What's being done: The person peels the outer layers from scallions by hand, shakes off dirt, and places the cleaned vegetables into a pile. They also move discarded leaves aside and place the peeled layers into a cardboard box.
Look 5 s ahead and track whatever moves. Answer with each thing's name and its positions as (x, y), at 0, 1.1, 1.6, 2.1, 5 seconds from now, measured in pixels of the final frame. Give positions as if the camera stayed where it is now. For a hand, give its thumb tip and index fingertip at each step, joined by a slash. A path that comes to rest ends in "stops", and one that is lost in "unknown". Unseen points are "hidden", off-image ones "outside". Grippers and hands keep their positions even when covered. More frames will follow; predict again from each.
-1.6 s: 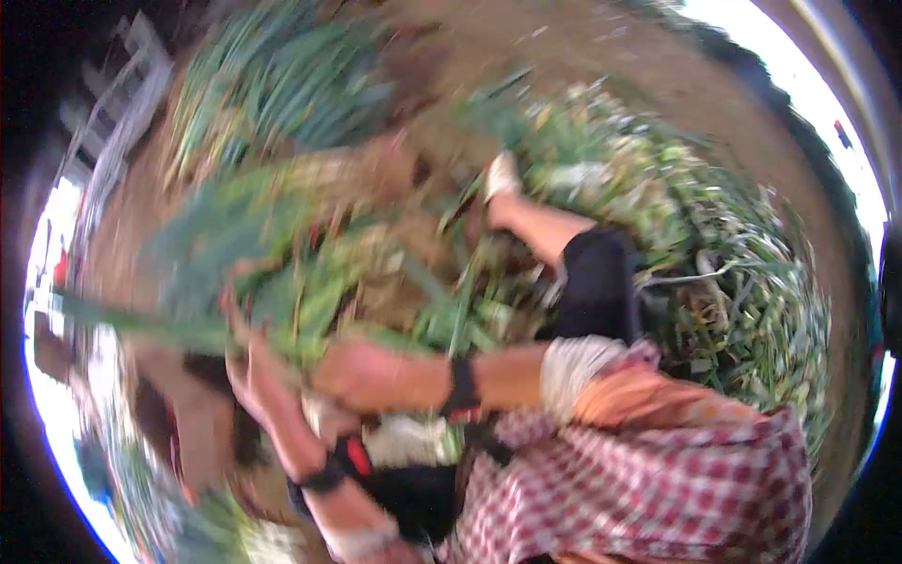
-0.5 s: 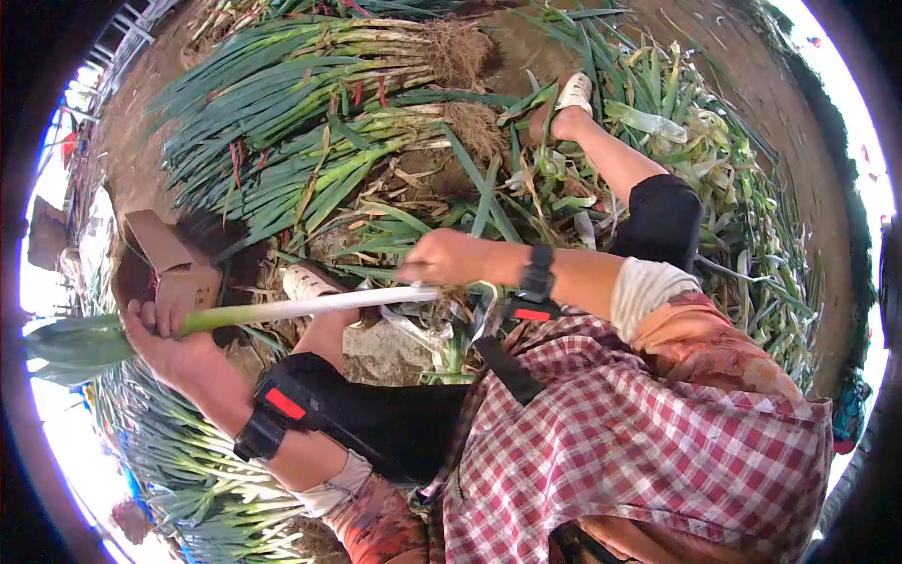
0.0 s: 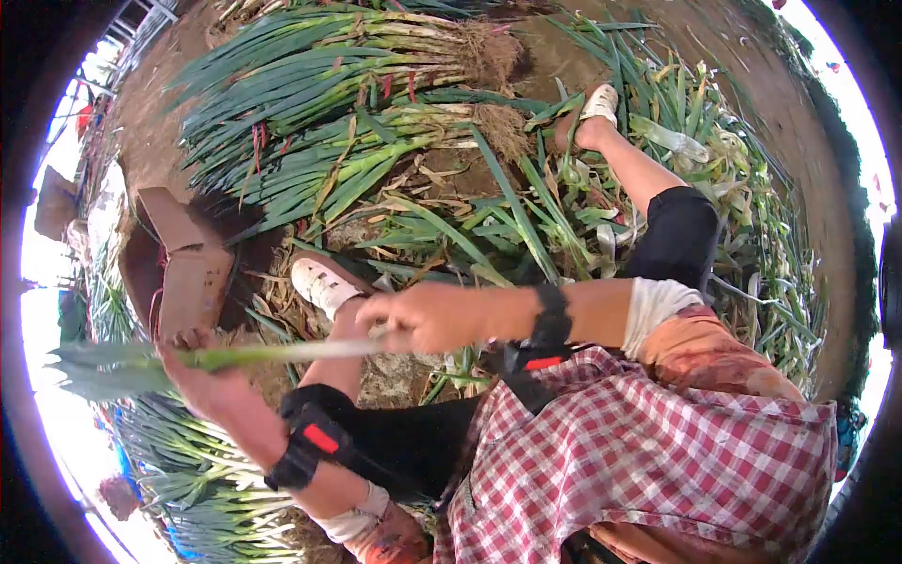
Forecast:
slender scallion: (261, 354) (339, 324) stops
thick scallion: (381, 152) (408, 171) (402, 176) (406, 157) (463, 145)
left hand: (165, 343)/(166, 334) (240, 281)/(231, 268) (327, 268)/(336, 270) (376, 133)/(378, 135) (645, 293)/(640, 275)
right hand: (383, 345)/(373, 327) (452, 160)/(447, 146) (457, 198)/(466, 215) (546, 242)/(546, 204) (550, 230)/(529, 221)

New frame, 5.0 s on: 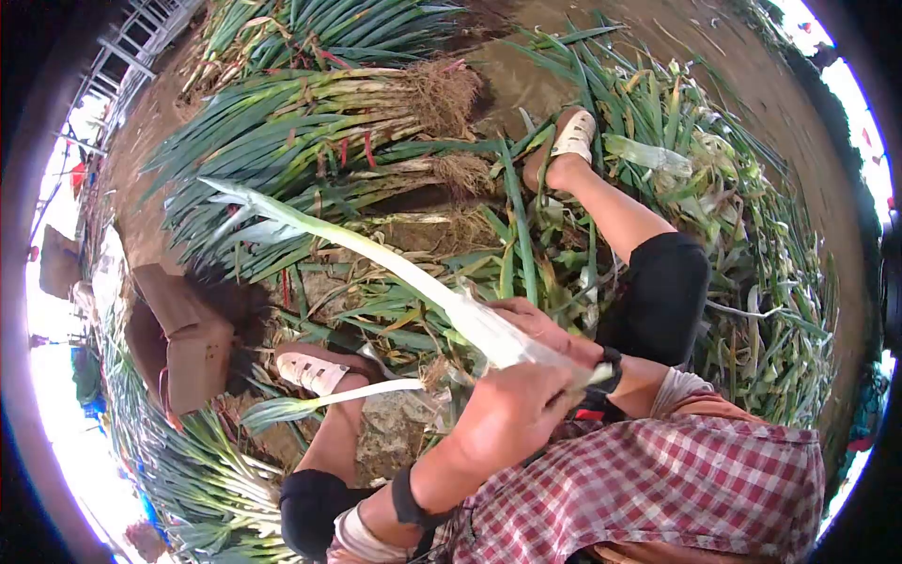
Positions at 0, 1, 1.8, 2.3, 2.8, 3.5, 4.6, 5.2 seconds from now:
slender scallion: (331, 399) (331, 399) (331, 399) (331, 399) (312, 397) (325, 389) stops
thick scallion: (381, 255) (319, 320) (309, 325) (308, 397) (314, 385) (326, 381) stops
scallion with splayed leaves: hidden hidden (373, 220) (373, 220) (373, 220) (352, 226) (410, 219) (434, 248)
left hand: (566, 398)/(563, 378) (314, 311)/(331, 310) (268, 314)/(286, 316) (273, 408)/(254, 414) (323, 363)/(316, 353) (346, 337)/(352, 333) (446, 302)/(460, 315) (405, 234)/(416, 239)
right hand: (487, 316)/(471, 303) (370, 327)/(358, 323) (378, 360)/(366, 326) (382, 392)/(375, 381) (406, 327)/(414, 315) (413, 246)/(418, 230) (495, 268)/(483, 283) (515, 315)/(506, 320)

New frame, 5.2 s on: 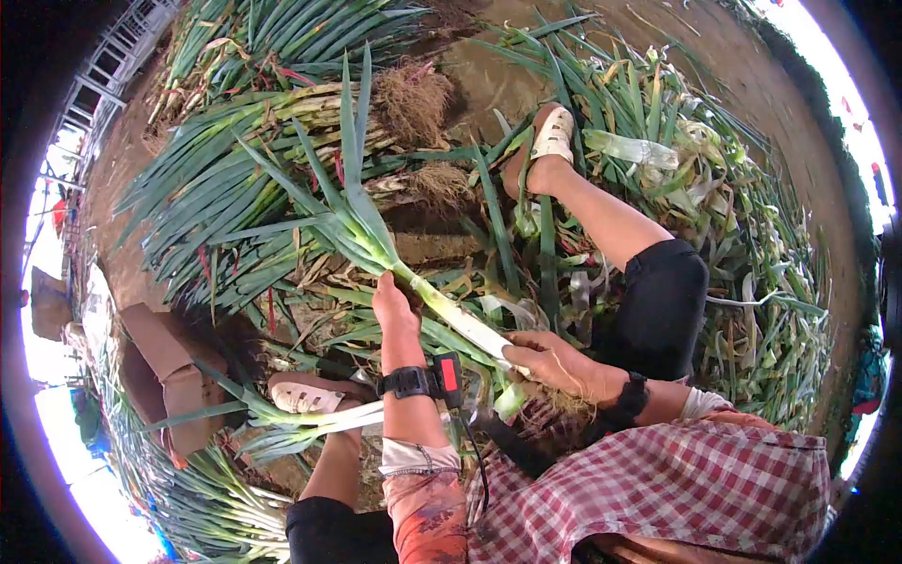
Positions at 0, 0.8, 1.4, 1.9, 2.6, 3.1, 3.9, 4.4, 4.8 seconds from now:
slender scallion: (331, 427) (331, 427) (331, 427) (331, 427) (331, 427) (331, 427) (323, 450) (332, 437) (339, 437)
thick scallion: (331, 417) (331, 417) (331, 417) (331, 417) (331, 417) (331, 417) (322, 441) (331, 427) (338, 426)
scallion with splayed leaves: (416, 285) (399, 287) (384, 256) (297, 330) (284, 385) (197, 381) (302, 453) (309, 438) (313, 433)
left hand: (385, 267)/(397, 271) (480, 341)/(480, 332) (416, 347)/(415, 348) (277, 300)/(298, 315) (233, 337)/(243, 350) (127, 380)/(141, 396) (345, 431)/(356, 429) (363, 420)/(359, 413) (376, 426)/(380, 414)
right hand: (507, 350)/(498, 353) (501, 343)/(493, 353) (501, 327)/(499, 302) (444, 413)/(431, 372) (450, 431)/(457, 414) (408, 373)/(383, 306) (404, 461)/(391, 440) (329, 433)/(318, 408) (305, 367)/(314, 358)

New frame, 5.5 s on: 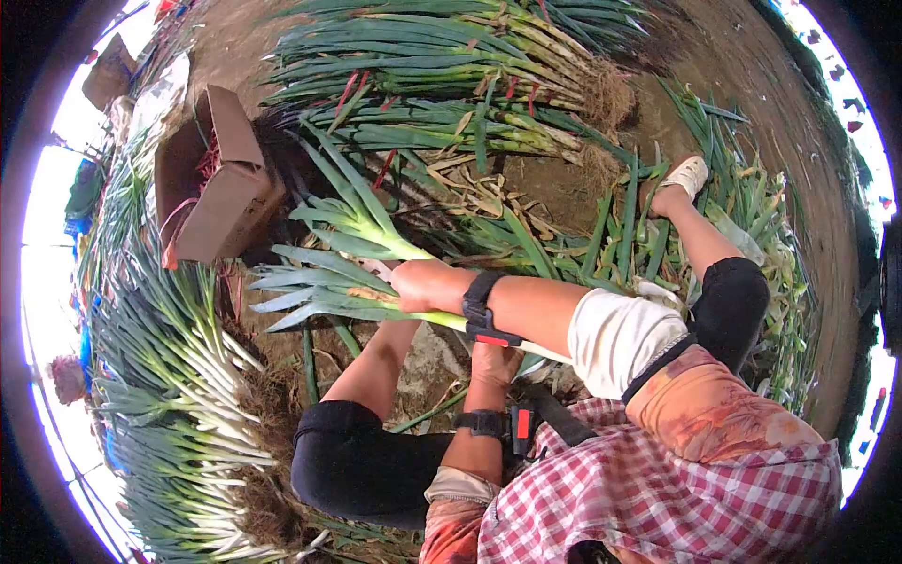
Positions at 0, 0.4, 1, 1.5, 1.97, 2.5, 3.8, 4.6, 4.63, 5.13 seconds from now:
slender scallion: (430, 317) (443, 312) (454, 355) (493, 341) (477, 339) (189, 471) hidden hidden hidden hidden
thick scallion: (390, 298) (443, 301) (452, 338) (493, 325) (485, 315) (179, 422) hidden hidden hidden hidden
scallion with splayed leaves: (409, 252) (433, 263) (446, 316) (494, 303) (476, 305) (139, 449) hidden hidden hidden hidden
straight leafy scallion: hidden hidden hidden hidden hidden hidden (530, 120) (559, 95) (565, 89) (717, 109)
left hand: (493, 314)/(509, 301) (488, 297)/(497, 282) (361, 331)/(385, 279) (376, 305)/(405, 280) (428, 310)/(457, 270) unknown
right hand: (402, 298)/(396, 292) (525, 234)/(531, 185) (623, 399)/(615, 347) (638, 398)/(634, 345) (647, 408)/(644, 364) (489, 498)/(473, 448) (528, 287)/(537, 280) (540, 168)/(547, 162) (540, 171)/(548, 168) (570, 285)/(561, 312)

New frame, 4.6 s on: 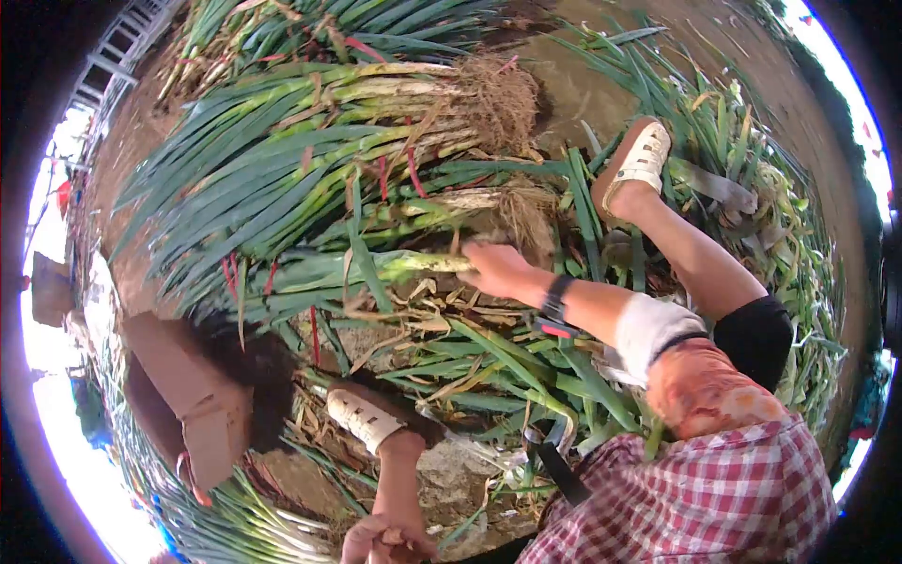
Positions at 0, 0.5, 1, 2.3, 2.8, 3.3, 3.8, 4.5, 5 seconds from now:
straight leafy scallion: (420, 262) hidden outside hidden outside (308, 557) (363, 533) hidden hidden
scallion with curved stalk: hidden hidden (366, 466) (366, 466) (366, 466) (366, 466) (412, 415) (524, 496) (553, 520)
peeled scallion skin with leaves: hidden hidden hidden hidden hidden (629, 191) (595, 173) stops
left hand: (365, 428)/(383, 413) (380, 510)/(396, 493) (455, 425)/(472, 417) (385, 446)/(417, 418) (297, 473)/(320, 481) (255, 547)/(267, 544) (373, 483)/(369, 476) (568, 430)/(555, 388) (648, 439)/(636, 409)
right hand: (465, 275)/(472, 262) (532, 510)/(536, 514) (573, 479)/(578, 471) (565, 505)/(568, 501) (482, 529)/(486, 515) (676, 263)/(682, 246) (498, 408)/(503, 387) (582, 496)/(575, 465) (634, 511)/(605, 486)

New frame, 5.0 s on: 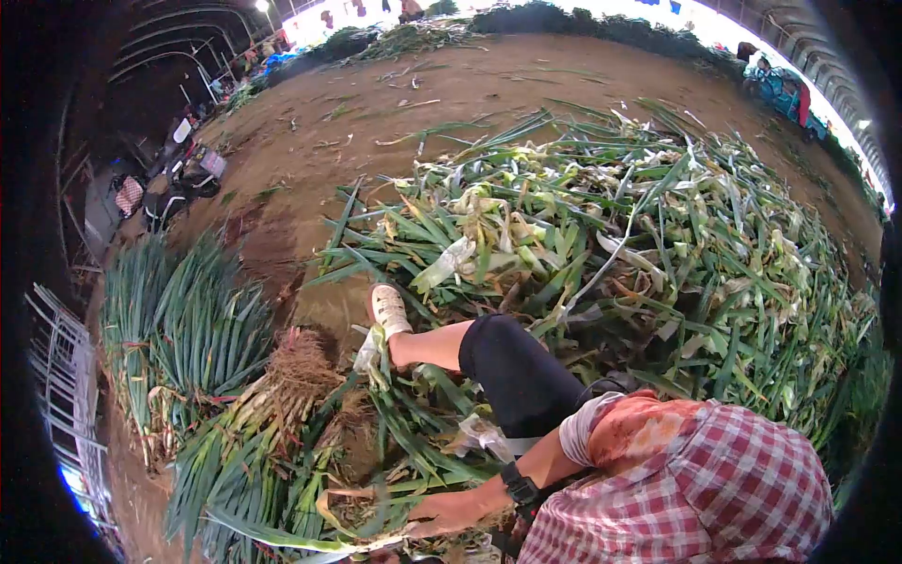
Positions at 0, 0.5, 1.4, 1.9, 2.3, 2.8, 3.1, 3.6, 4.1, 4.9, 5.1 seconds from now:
scallion with curved stalk: (331, 546) (297, 552) outside outside outside outside outside outside outside outside outside
left hand: (373, 497)/(373, 486) (354, 563)/(360, 553) outside unknown
right hand: (412, 535)/(414, 530) (399, 532)/(404, 520) (369, 522)/(386, 520) (462, 401)/(468, 396) outside (429, 418)/(428, 410) outside outside outside (363, 525)/(352, 513) outside

